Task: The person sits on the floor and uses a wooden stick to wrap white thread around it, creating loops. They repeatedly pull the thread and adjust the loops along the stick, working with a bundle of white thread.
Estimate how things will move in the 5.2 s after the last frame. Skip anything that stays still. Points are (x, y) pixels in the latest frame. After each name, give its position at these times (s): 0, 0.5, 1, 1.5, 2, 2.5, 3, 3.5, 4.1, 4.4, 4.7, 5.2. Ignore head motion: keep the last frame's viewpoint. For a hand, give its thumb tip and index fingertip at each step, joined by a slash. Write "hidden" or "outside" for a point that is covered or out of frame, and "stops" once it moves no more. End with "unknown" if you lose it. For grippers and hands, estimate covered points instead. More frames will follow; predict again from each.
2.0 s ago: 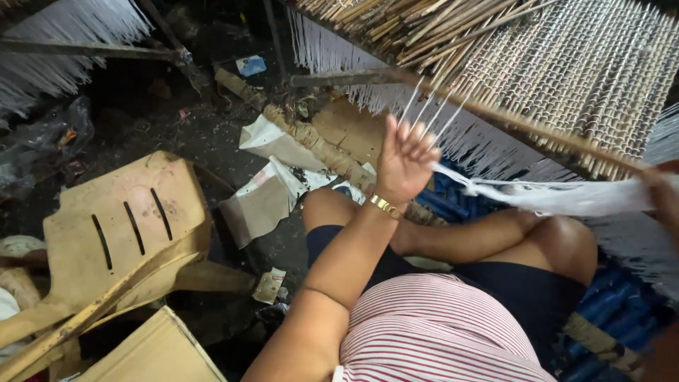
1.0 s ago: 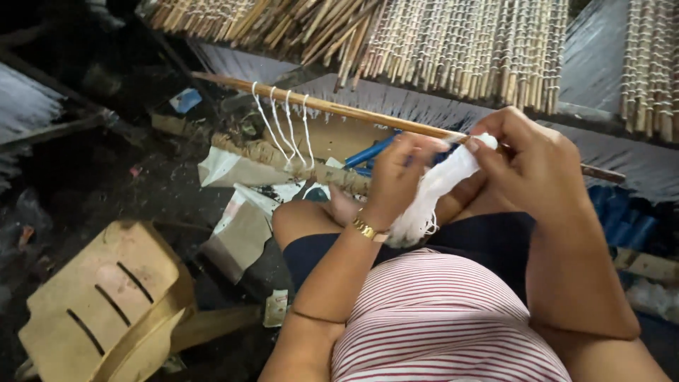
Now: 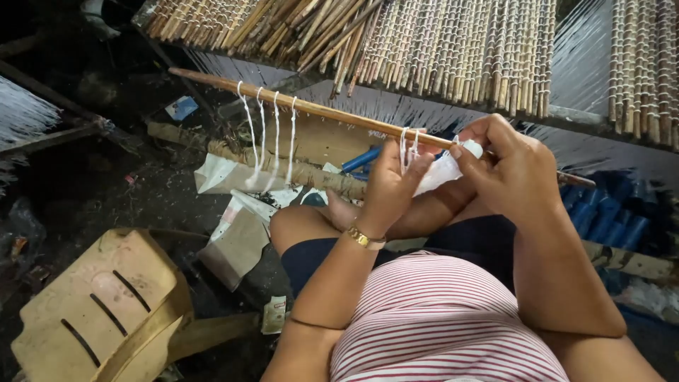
long wooden stick: (382, 127) (390, 129) (393, 133) (373, 123) (410, 128) (450, 61) (399, 126) (362, 119) (361, 120) (356, 116) (355, 117) (347, 115)
bundle of white thread: (443, 170) (440, 176) (433, 177) (440, 176) (439, 163) (497, 142) (452, 167) (452, 174) (445, 179) (450, 175) (445, 180) (453, 172)
left hand: (422, 164)/(418, 143) (429, 155)/(435, 153) (381, 146)/(389, 145) (386, 140)/(393, 160) (321, 126)/(332, 135) (329, 162)/(340, 176) (432, 134)/(449, 127) (431, 155)/(439, 157) (421, 157)/(439, 156) (433, 165)/(437, 158) (409, 146)/(421, 153) (444, 166)/(429, 166)
right hand: (458, 151)/(467, 140) (445, 154)/(465, 146) (460, 152)/(454, 141) (455, 150)/(445, 139) (467, 140)/(471, 137) (539, 82)/(540, 79) (476, 154)/(476, 139) (476, 147)/(476, 139) (464, 154)/(471, 145) (470, 149)/(470, 144) (459, 154)/(474, 146) (470, 150)/(468, 147)

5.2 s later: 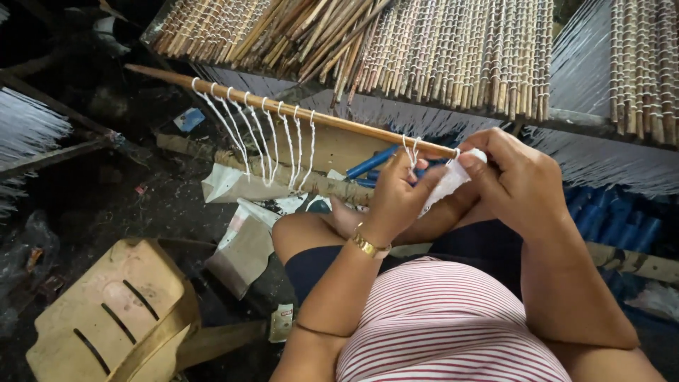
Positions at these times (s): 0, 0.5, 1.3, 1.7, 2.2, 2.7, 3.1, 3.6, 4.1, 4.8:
long wooden stick: (345, 124) (353, 122) (347, 131) (339, 128) (348, 126) (364, 115) (387, 69) (318, 114) (290, 108) (269, 119)
bundle of white thread: (452, 177) (449, 186) (445, 179) (448, 185) (440, 182) (450, 166) (488, 152) (444, 181) (452, 180) (442, 187)
left hand: (443, 172)/(428, 172) (399, 149)/(413, 150) (413, 162)/(407, 155) (370, 151)/(381, 152) (324, 137)/(335, 148) (332, 135)/(346, 159) (356, 166)/(366, 172) (416, 138)/(431, 128) (431, 162)/(428, 154) (433, 163)/(439, 164)
right hand: (467, 155)/(466, 152) (457, 156)/(474, 149) (460, 155)/(461, 149) (459, 156)/(461, 149) (461, 155)/(461, 148) (475, 132)/(482, 127) (511, 99)/(512, 90) (484, 151)/(475, 143) (470, 149)/(478, 151) (451, 163)/(467, 155)

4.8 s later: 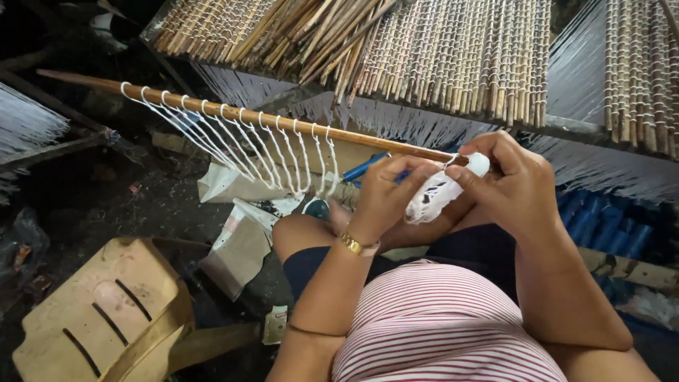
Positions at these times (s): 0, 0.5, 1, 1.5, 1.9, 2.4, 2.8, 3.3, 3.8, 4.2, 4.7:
long wooden stick: (271, 120) (283, 122) (280, 109) (275, 109) (283, 128) (264, 117) (263, 105) (297, 114) (321, 75) (301, 115) (243, 120)
bundle of white thread: (440, 191) (445, 179) (439, 187) (438, 191) (435, 189) (438, 193) (431, 190) (434, 174) (467, 157) (458, 170) (454, 187)
left hand: (432, 167)/(438, 168) (438, 173)/(431, 160) (416, 163)/(421, 166) (417, 161)/(419, 164) (378, 159)/(383, 167) (377, 162)/(395, 177) (353, 147)/(364, 170) (341, 141)/(348, 162) (358, 186)/(363, 192) (408, 149)/(407, 129) (428, 169)/(429, 147)
right hand: (450, 168)/(465, 160) (453, 160)/(458, 161) (460, 156)/(462, 156) (461, 159)/(466, 165) (455, 167)/(455, 158) (453, 169)/(443, 155) (444, 165)/(434, 150) (459, 149)/(456, 144) (490, 108)/(489, 102) (468, 152)/(468, 145) (485, 153)/(466, 150)

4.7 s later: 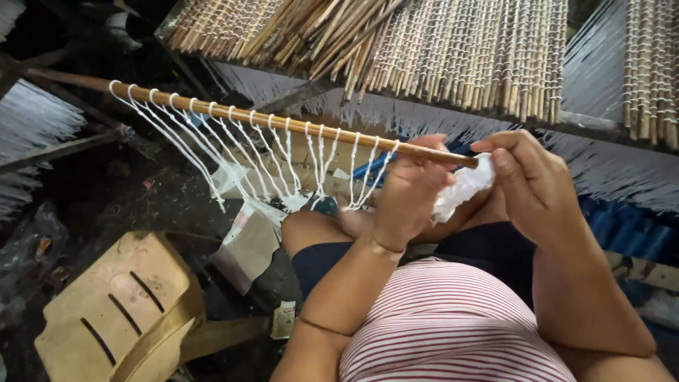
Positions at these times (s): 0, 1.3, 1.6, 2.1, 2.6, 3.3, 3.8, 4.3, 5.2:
long wooden stick: (255, 118) (281, 112) (282, 120) (286, 126) (275, 113) (279, 102) (253, 131) (229, 152) (259, 141)
bundle of white thread: (465, 186) (465, 181) (451, 187) (460, 191) (460, 189) (457, 188) (470, 187) (497, 198) (575, 229)
left hand: (439, 167)/(440, 145) (456, 178)/(448, 176) (435, 165)/(440, 171) (454, 182)/(458, 174) (455, 178)/(454, 175) (433, 168)/(438, 156) (378, 157)/(390, 150) (324, 156)/(340, 145) (437, 179)/(444, 189)
right hand: (497, 152)/(478, 149) (482, 156)/(468, 154) (483, 158)/(464, 151) (464, 166)/(474, 157) (466, 162)/(471, 151) (484, 159)/(469, 141) (550, 180)/(534, 164) (655, 193)/(659, 172) (452, 167)/(434, 159)

